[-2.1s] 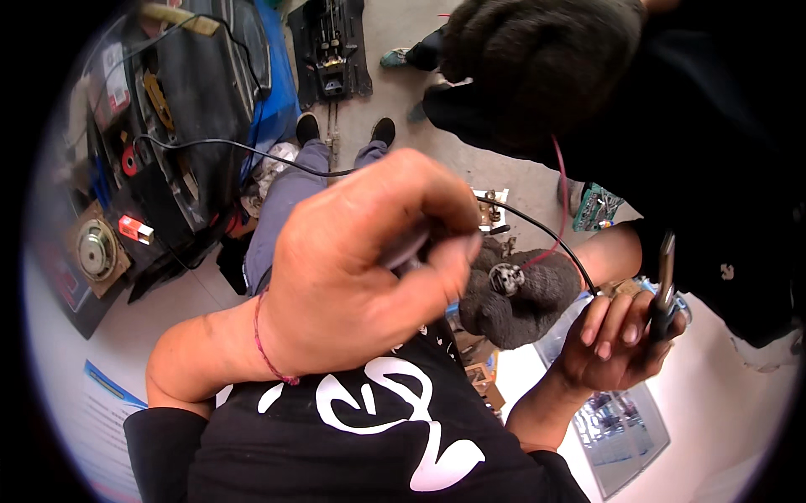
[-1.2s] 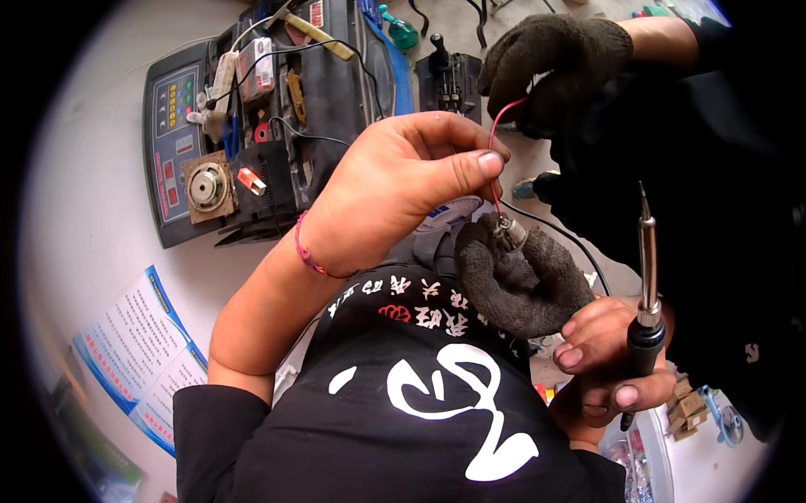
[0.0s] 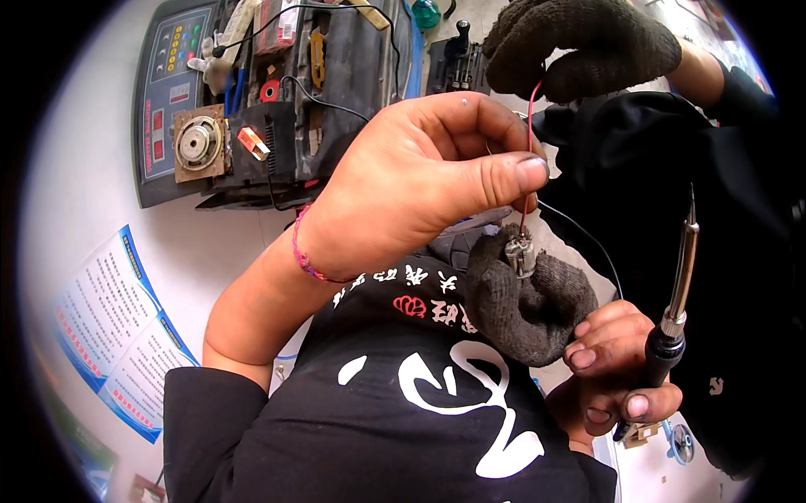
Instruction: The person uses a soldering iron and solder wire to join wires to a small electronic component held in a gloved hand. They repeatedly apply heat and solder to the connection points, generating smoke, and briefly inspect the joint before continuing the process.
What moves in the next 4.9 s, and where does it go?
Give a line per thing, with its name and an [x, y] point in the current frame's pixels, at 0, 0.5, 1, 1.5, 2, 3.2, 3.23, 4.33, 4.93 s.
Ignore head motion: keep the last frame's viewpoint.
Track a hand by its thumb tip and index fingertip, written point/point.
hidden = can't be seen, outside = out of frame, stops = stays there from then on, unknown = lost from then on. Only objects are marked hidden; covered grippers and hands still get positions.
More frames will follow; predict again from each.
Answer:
soldering iron with black handle: [665, 342] [682, 320] [633, 204] [517, 160] [524, 167] [755, 364] [719, 396] [532, 402] [250, 135]
small spool of solder wire: [469, 224] [449, 241] [423, 263] hidden hidden [424, 238] [428, 222] [395, 190] [271, 192]
small metal component with red wire: [520, 255] [507, 255] [489, 282] [462, 317] [451, 332] [586, 211] [589, 202] [571, 181] hidden
left hand: [543, 168]/[532, 156] [508, 171]/[496, 150] [452, 310]/[438, 284] [358, 390]/[310, 383] [311, 417]/[279, 376] [460, 146]/[481, 119] [466, 126]/[487, 106] [415, 117]/[444, 98] [254, 222]/[247, 200]
right hand: [563, 407]/[624, 405] [648, 393]/[716, 319] [597, 327]/[636, 227] [457, 362]/[506, 229] [439, 383]/[525, 226] [722, 441]/[756, 417] [706, 457]/[730, 440] [538, 482]/[533, 439] [260, 206]/[249, 161]

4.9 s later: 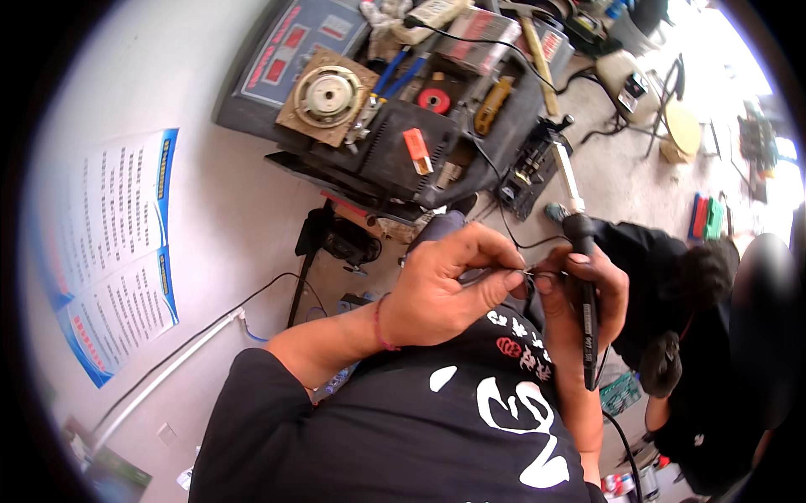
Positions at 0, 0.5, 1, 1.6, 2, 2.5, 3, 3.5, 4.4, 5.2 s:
soldering iron with black handle: [578, 229] [532, 133] [465, 182] [458, 194] [446, 205] [447, 206] [453, 210] [458, 207] [465, 200] [467, 202]
small spool of solder wire: [476, 238] [380, 192] [394, 187] hidden hidden hidden hidden hidden [409, 174] [408, 174]
left hand: [512, 285]/[512, 260] [386, 165]/[386, 165] [402, 166]/[402, 160] [404, 162]/[404, 157] [408, 183]/[408, 169] [410, 186]/[410, 178] [416, 185]/[412, 178] [422, 170]/[424, 160] stops
right hand: [537, 281]/[578, 257] [554, 133]/[535, 119] [477, 206]/[476, 184] [461, 222]/[467, 198] [452, 238]/[443, 207] [452, 239]/[448, 207] [457, 244]/[453, 210] [460, 241]/[459, 206] [464, 233]/[469, 202] [467, 235]/[476, 204]

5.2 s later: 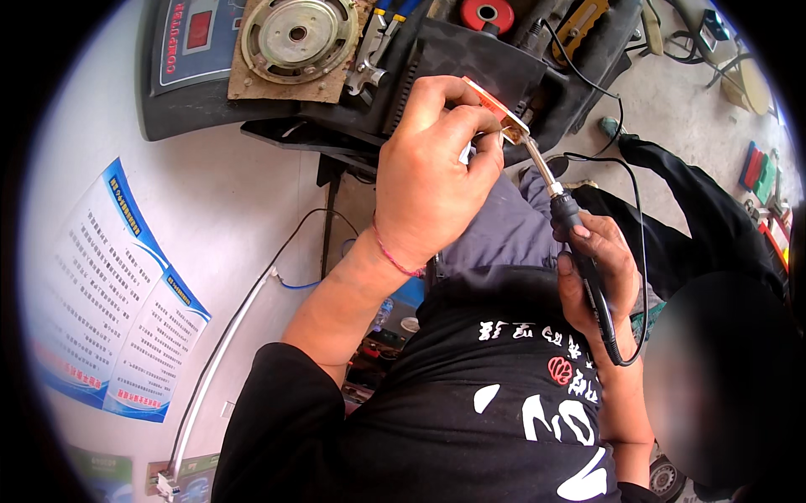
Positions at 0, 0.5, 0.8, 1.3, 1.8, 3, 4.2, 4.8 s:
soldering iron with black handle: [564, 209] [600, 222] [665, 297] [653, 478] [664, 453] [658, 452] [678, 459] [655, 465]
small spool of solder wire: [466, 153] [461, 152] [546, 258] [652, 494] hidden [658, 440] [653, 421] [659, 426]
left hand: [492, 139]/[494, 123] [491, 140]/[493, 127] [494, 174]/[494, 158] [676, 486]/[684, 466] [686, 442]/[694, 434] [658, 438]/[668, 435] [657, 436]/[665, 424] [659, 436]/[669, 425]
right hand: [558, 254]/[582, 229] [602, 280]/[628, 242] [668, 363]/[687, 309] outside/[661, 482] [640, 469]/[662, 458] [657, 470]/[667, 452] [684, 462]/[686, 449] [653, 486]/[662, 469]

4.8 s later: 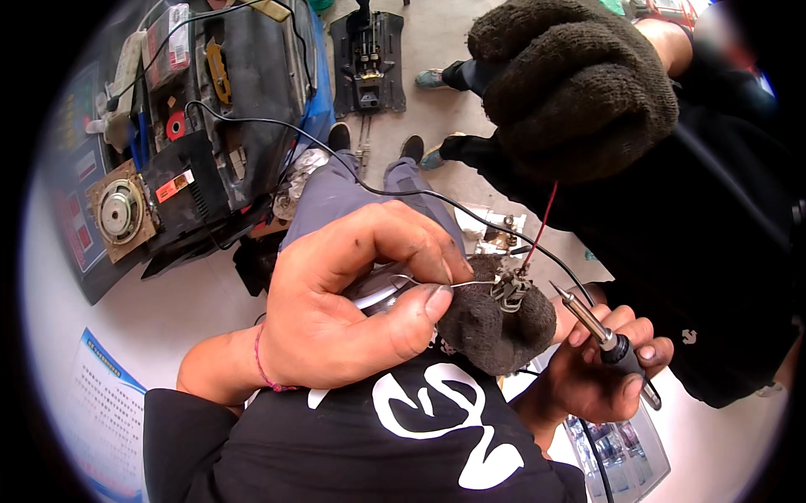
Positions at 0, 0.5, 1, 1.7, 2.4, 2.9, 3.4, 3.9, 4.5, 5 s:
soldering iron with black handle: [617, 350] [625, 346] [613, 352] [610, 344] [575, 300] [576, 295] [573, 294] [568, 291] stops
small spool of solder wire: [378, 293] [364, 291] [376, 310] [417, 310] [444, 302] [442, 299] [432, 302] [421, 305] [427, 302] [428, 301]
left hand: [441, 309]/[431, 279] [431, 301]/[410, 272] [438, 317]/[427, 293] [472, 312]/[467, 293] [484, 305]/[479, 289] [478, 301]/[470, 283] [472, 303]/[465, 285] [461, 303]/[455, 287] stops
right hand: [640, 386]/[644, 346] [654, 363]/[643, 332] [636, 386]/[633, 349] [630, 374]/[631, 343] [615, 310]/[607, 289] [611, 304]/[599, 280] [610, 303]/[597, 279] [605, 297]/[592, 275] stops

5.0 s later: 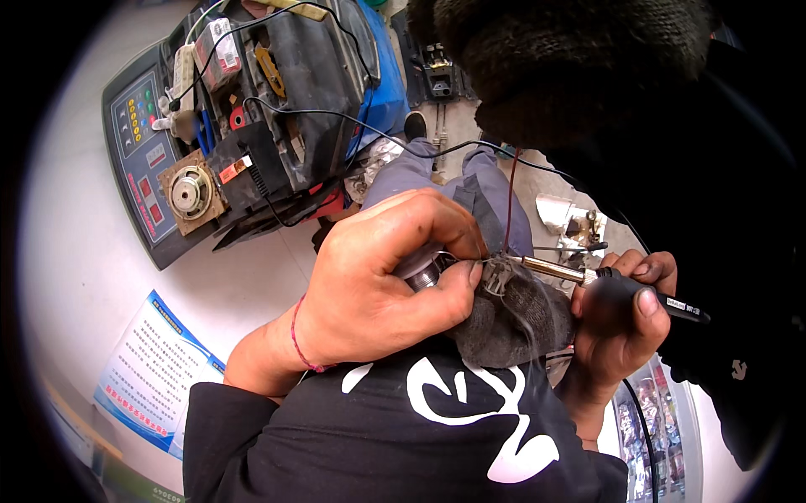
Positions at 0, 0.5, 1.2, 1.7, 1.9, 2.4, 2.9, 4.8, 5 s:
small spool of solder wire: [421, 269] [428, 270] [437, 275] [443, 271] [444, 271] [441, 272] [438, 274] hidden hidden
left hand: [460, 276]/[456, 258] [463, 273]/[462, 256] [462, 273]/[470, 259] [460, 262]/[471, 246] [460, 263]/[473, 245] [461, 263]/[473, 244] [461, 269]/[472, 254] [471, 261]/[481, 247] [474, 262]/[483, 249]

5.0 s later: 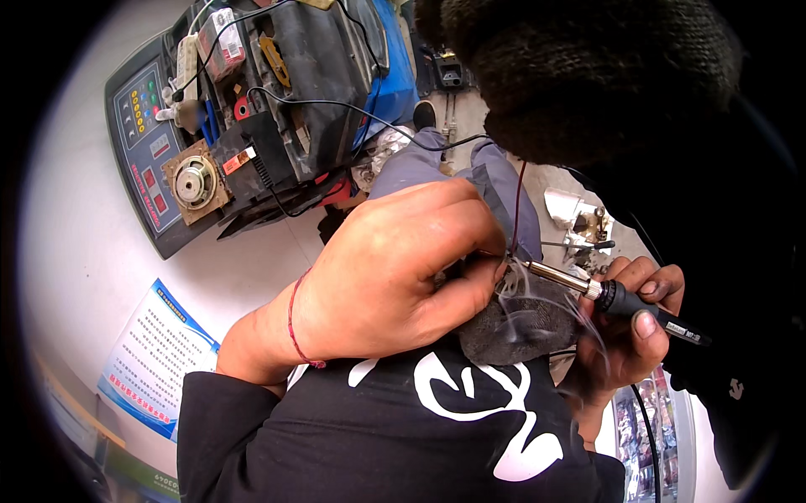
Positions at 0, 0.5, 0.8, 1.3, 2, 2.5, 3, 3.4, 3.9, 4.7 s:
left hand: [477, 268]/[486, 256] [482, 267]/[492, 251] [484, 264]/[494, 249] [487, 259]/[496, 248] [470, 248]/[483, 224] outside outside [419, 281]/[434, 268] [447, 273]/[464, 261] [455, 270]/[477, 261]
right hand: [646, 313]/[649, 285] [647, 313]/[647, 282] [647, 312]/[646, 282] [650, 307]/[649, 278] [651, 297]/[652, 272] [655, 292]/[648, 271] [657, 297]/[650, 275] [646, 302]/[646, 275] [649, 306]/[648, 281] [653, 306]/[651, 278]

